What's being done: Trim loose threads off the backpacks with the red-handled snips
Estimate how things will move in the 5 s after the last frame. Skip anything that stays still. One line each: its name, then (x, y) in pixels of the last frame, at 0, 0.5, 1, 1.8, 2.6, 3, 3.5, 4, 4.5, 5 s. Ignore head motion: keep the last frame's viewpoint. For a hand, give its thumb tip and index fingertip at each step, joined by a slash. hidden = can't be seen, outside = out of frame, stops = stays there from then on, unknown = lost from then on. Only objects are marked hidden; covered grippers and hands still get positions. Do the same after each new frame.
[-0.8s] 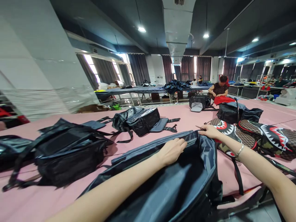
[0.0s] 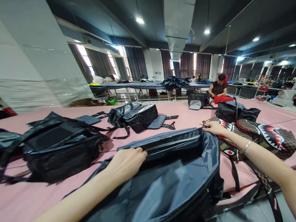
dark camouflage backpack with grey lining: (162, 179) (174, 171) (171, 176) (175, 169) (175, 174) (173, 174) (173, 176) (182, 174) (177, 172) (174, 173)
red-handled thread snips: (207, 126) (221, 125) (201, 125) (196, 127) (193, 129) (189, 130) (188, 132) (190, 135) (193, 134) (200, 127)
left hand: (140, 155)/(141, 159) (144, 139)/(144, 140) (148, 140)/(144, 146) (184, 131)/(182, 135) (185, 134)/(183, 138) (184, 135)/(180, 139) (182, 135)/(183, 135) (179, 143)/(183, 139) (178, 141)/(181, 140) (181, 135)/(182, 136)
right hand: (204, 129)/(205, 131) (219, 127)/(217, 127) (199, 129)/(198, 130) (196, 129)/(195, 126) (194, 131)/(193, 130) (191, 132)/(189, 131) (189, 134)/(186, 131) (194, 140)/(188, 136) (194, 140)/(190, 135) (197, 131)/(196, 127)

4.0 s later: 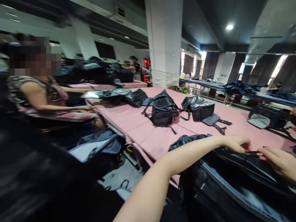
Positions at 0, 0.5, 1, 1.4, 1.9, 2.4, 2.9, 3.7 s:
dark camouflage backpack with grey lining: (236, 185) (229, 178) (229, 177) (227, 179) (228, 180) (230, 178) (230, 176) (227, 178)
red-handled thread snips: (259, 153) (261, 154) (280, 153) (276, 155) (277, 153) (272, 154) (279, 153) outside
left hand: (244, 153)/(250, 151) (241, 149)/(246, 151) (250, 146)/(249, 148) (257, 156)/(253, 150) (261, 152)/(259, 154) (258, 150)/(259, 153) (258, 149)/(255, 150) (254, 146)/(251, 147)
right hand: (262, 161)/(255, 152) (261, 161)/(255, 152) (272, 155)/(272, 149) (267, 153)/(272, 160) (269, 153)/(273, 155) (276, 157)/(274, 154) (281, 155)/(279, 153) outside

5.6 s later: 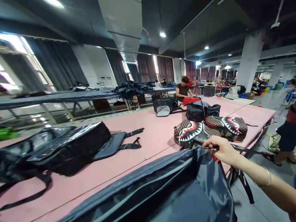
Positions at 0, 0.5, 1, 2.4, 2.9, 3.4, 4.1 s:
dark camouflage backpack with grey lining: (166, 194) (141, 200) (95, 211) (113, 213) (115, 217) (113, 216) (109, 221)
red-handled thread snips: (213, 150) (194, 137) (186, 172) (184, 191) outside outside (164, 221)
right hand: (205, 152)/(204, 150) (191, 137)/(191, 140) (185, 169)/(180, 166) (176, 190)/(177, 185) outside outside outside

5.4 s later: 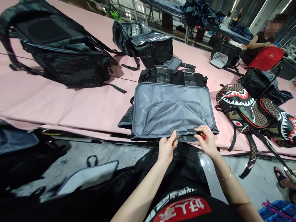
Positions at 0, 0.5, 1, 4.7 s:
dark camouflage backpack with grey lining: (172, 108) (173, 108) (171, 107) (180, 130)
red-handled thread snips: (199, 133) (191, 143) (194, 141) (225, 132)
left hand: (178, 131)/(176, 139) (180, 134)/(175, 140) (180, 134)/(177, 139) (142, 134)/(139, 135)
right hand: (196, 134)/(195, 132) (189, 144)/(191, 141) (192, 142)/(193, 140) (220, 128)/(217, 131)

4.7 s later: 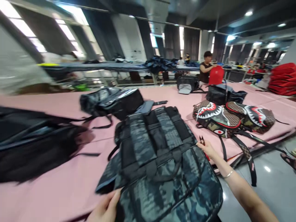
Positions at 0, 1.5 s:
dark camouflage backpack with grey lining: (162, 163) (163, 155)
red-handled thread snips: (203, 144) (176, 181)
left hand: (122, 189)/(121, 192) (153, 189)/(154, 186)
right hand: (196, 142)/(197, 146) (172, 183)/(173, 174)

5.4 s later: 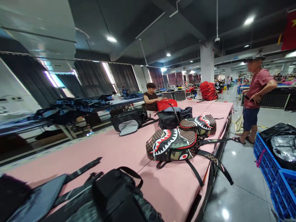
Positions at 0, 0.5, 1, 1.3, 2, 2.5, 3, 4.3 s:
red-handled thread snips: hidden hidden hidden outside (170, 221) (169, 218) outside outside

